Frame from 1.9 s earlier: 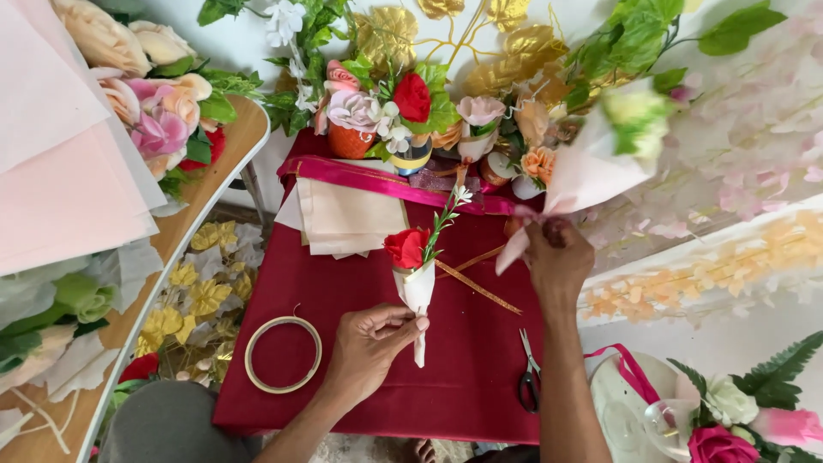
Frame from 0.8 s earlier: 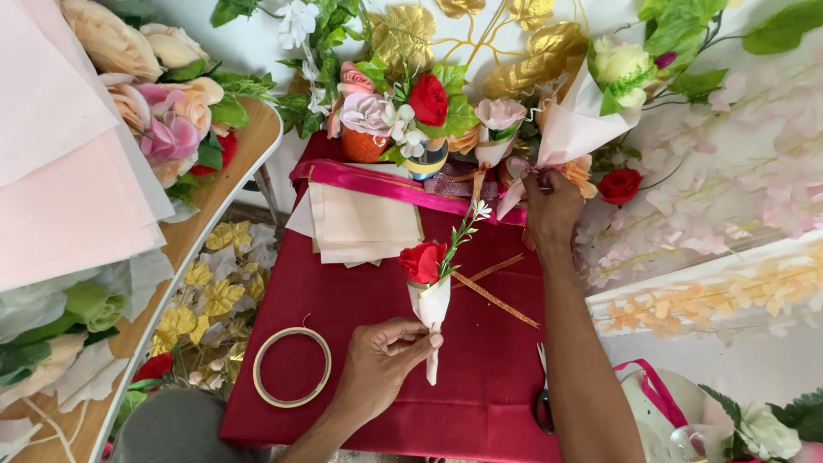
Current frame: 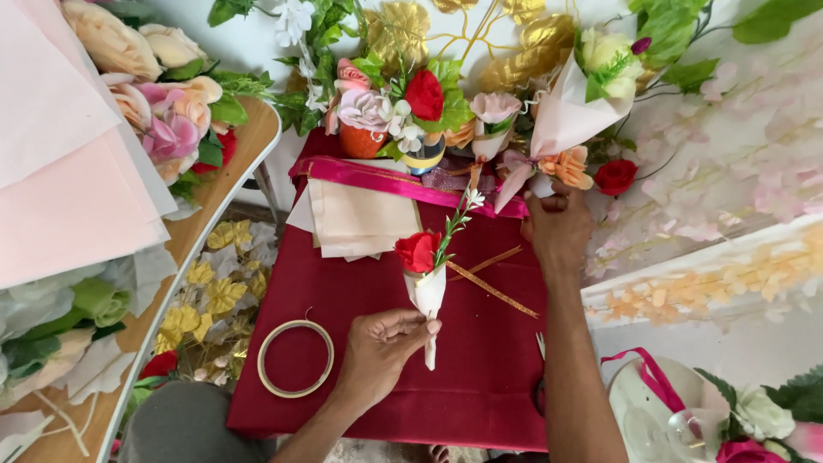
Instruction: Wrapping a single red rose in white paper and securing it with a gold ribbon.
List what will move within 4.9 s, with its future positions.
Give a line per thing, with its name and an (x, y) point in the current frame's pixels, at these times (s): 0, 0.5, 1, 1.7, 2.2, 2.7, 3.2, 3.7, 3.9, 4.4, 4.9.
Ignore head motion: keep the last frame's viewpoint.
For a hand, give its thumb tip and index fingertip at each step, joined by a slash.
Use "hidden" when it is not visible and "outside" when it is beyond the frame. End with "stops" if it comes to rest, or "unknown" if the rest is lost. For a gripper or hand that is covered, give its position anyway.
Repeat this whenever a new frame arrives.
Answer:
red rose wrapped in white paper: (424, 278) (412, 275) (443, 299) (472, 330) (460, 327) (459, 324) (454, 330) (465, 315) (463, 311) (444, 321) (452, 324)
thin gold ribbon: (485, 283) (508, 264) hidden hidden (442, 374) (445, 371) (475, 405) (455, 356) (452, 356) (440, 365) (443, 363)
left hand: (436, 331)/(437, 317) (426, 328)/(426, 315) (440, 352)/(439, 327) (462, 398)/(463, 374) (462, 384)/(460, 362) (466, 382)/(458, 364) (470, 382)/(463, 372) (457, 369)/(453, 336) (440, 370)/(451, 365) (425, 366)/(429, 377) (430, 362)/(425, 379)
right hand: (528, 193)/(551, 190) (438, 287)/(446, 279) (464, 323)/(460, 319) (471, 381)/(461, 377) (469, 382)/(459, 371) (467, 366)/(463, 356) (460, 366)/(457, 354) (475, 358)/(474, 355) (473, 351)/(472, 350) (457, 356)/(454, 355) (465, 368)/(464, 367)

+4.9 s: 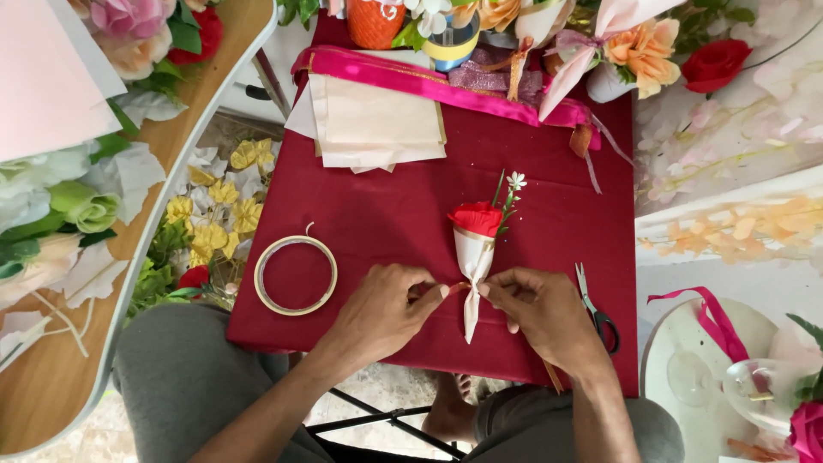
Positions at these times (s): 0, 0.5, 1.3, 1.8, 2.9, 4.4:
red rose wrapped in white paper: (475, 244) (478, 245) (478, 245) (481, 246) (465, 246) (469, 215)
thin gold ribbon: (459, 287) (459, 282) (468, 283) (464, 274) (467, 275) (432, 277)
left hand: (445, 285)/(439, 303) (438, 270)/(438, 284) (441, 279)/(434, 285) (450, 274)/(439, 285) (467, 275)/(475, 268) (459, 265)/(462, 259)
right hand: (487, 294)/(485, 293) (498, 307)/(494, 290) (507, 292)/(503, 284) (503, 284)/(503, 290) (476, 274)/(477, 279) (478, 266)/(475, 257)

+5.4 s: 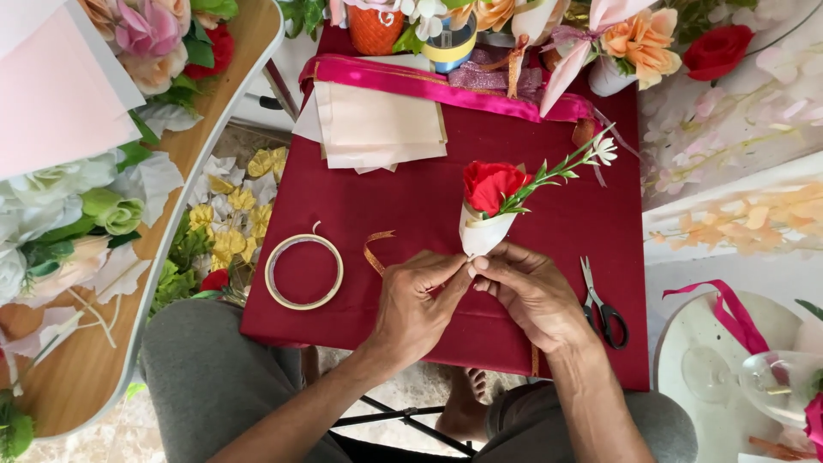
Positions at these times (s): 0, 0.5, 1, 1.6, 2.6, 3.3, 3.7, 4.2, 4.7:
red rose wrapped in white paper: (486, 221) (493, 238) (489, 235) (496, 228) (465, 205) (499, 227) (501, 226) (503, 228) (495, 220)
thin gold ribbon: (377, 252) (376, 257) (461, 267) (468, 266) (479, 263) (520, 307) (413, 260) (397, 249) (456, 244)
left hand: (473, 267)/(481, 254) (478, 283)/(490, 272) (484, 292)/(488, 278) (484, 282)/(493, 270) (465, 259)/(468, 251) (482, 280)/(493, 274) (486, 280)/(493, 272) (488, 281)/(486, 257) (475, 268)/(468, 241)
right hand: (475, 262)/(468, 254) (484, 275)/(476, 256) (487, 280)/(477, 260) (488, 276)/(480, 253) (489, 275)/(488, 253) (491, 269)/(485, 270) (493, 270)/(487, 272) (483, 270)/(483, 270) (481, 262)/(477, 267)

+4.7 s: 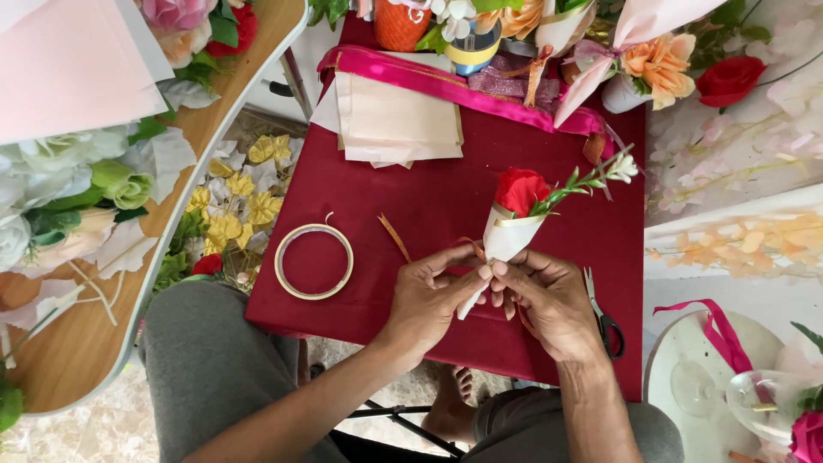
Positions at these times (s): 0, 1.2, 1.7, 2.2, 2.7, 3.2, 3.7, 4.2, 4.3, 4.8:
red rose wrapped in white paper: (512, 225) (512, 224) (497, 226) (494, 238) (490, 238) (490, 240) (488, 233) (491, 241) stops
thin gold ribbon: (471, 246) (462, 252) (461, 250) (471, 271) (473, 272) (473, 272) (469, 239) (490, 303) (491, 309) (480, 304)
left hand: (490, 271)/(482, 244) (492, 267)/(484, 257) (477, 263)/(470, 261) (476, 267)/(468, 265) (467, 267)/(470, 268) (462, 273)/(468, 270) (472, 269)/(470, 264) (469, 281)/(472, 263) stops
right hand: (494, 266)/(489, 270) (488, 262)/(483, 268) (481, 277)/(474, 270) (498, 291)/(487, 280) (533, 317)/(520, 302) (560, 322)/(576, 323) (469, 271)/(471, 279) (559, 369)/(537, 363) (552, 382)/(537, 373) (521, 362)/(521, 375)

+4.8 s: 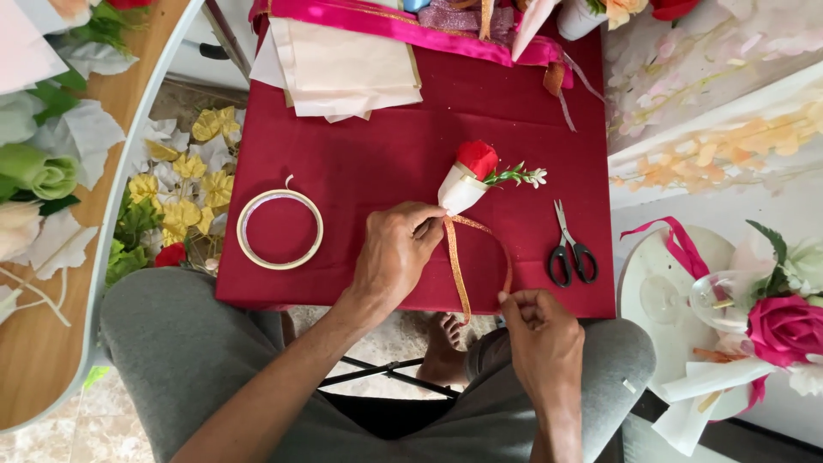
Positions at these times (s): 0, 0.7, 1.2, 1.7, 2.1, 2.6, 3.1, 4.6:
thin gold ribbon: (459, 247) (459, 266) (456, 265) (455, 264) (458, 267) (459, 271) (461, 273) (464, 276)
right hand: (504, 297)/(506, 309) (494, 333)/(488, 339) (478, 329)/(473, 325) (463, 336)/(463, 332) (481, 341)/(477, 343) (490, 338)/(493, 349) (496, 336)/(495, 345) (507, 341)/(498, 344)

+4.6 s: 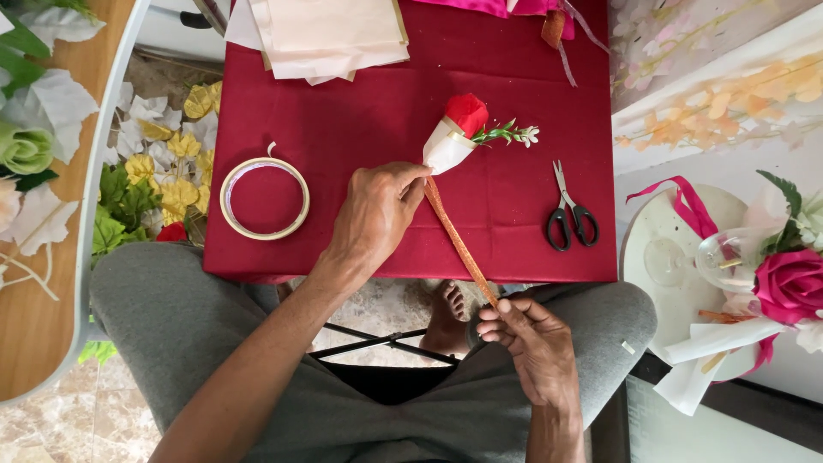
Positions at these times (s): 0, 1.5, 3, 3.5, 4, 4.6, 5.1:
red rose wrapped in white paper: (450, 140) (450, 141) (451, 140) (451, 141) (453, 137) (449, 102) (468, 111)
thin gold ribbon: (458, 242) (454, 240) (453, 237) (452, 237) (435, 188) (437, 189) (457, 201)
left hand: (427, 181)/(431, 169) (427, 181)/(430, 170) (428, 180)/(430, 167) (427, 181)/(431, 166) (425, 177)/(436, 164) (421, 156)/(425, 112) (438, 164)/(450, 127)
right hand: (504, 307)/(495, 309) (488, 298)/(488, 297) (490, 298)/(486, 294) (491, 296)/(484, 294) (437, 201)/(449, 188) (423, 148)/(417, 156) (431, 152)/(431, 165)

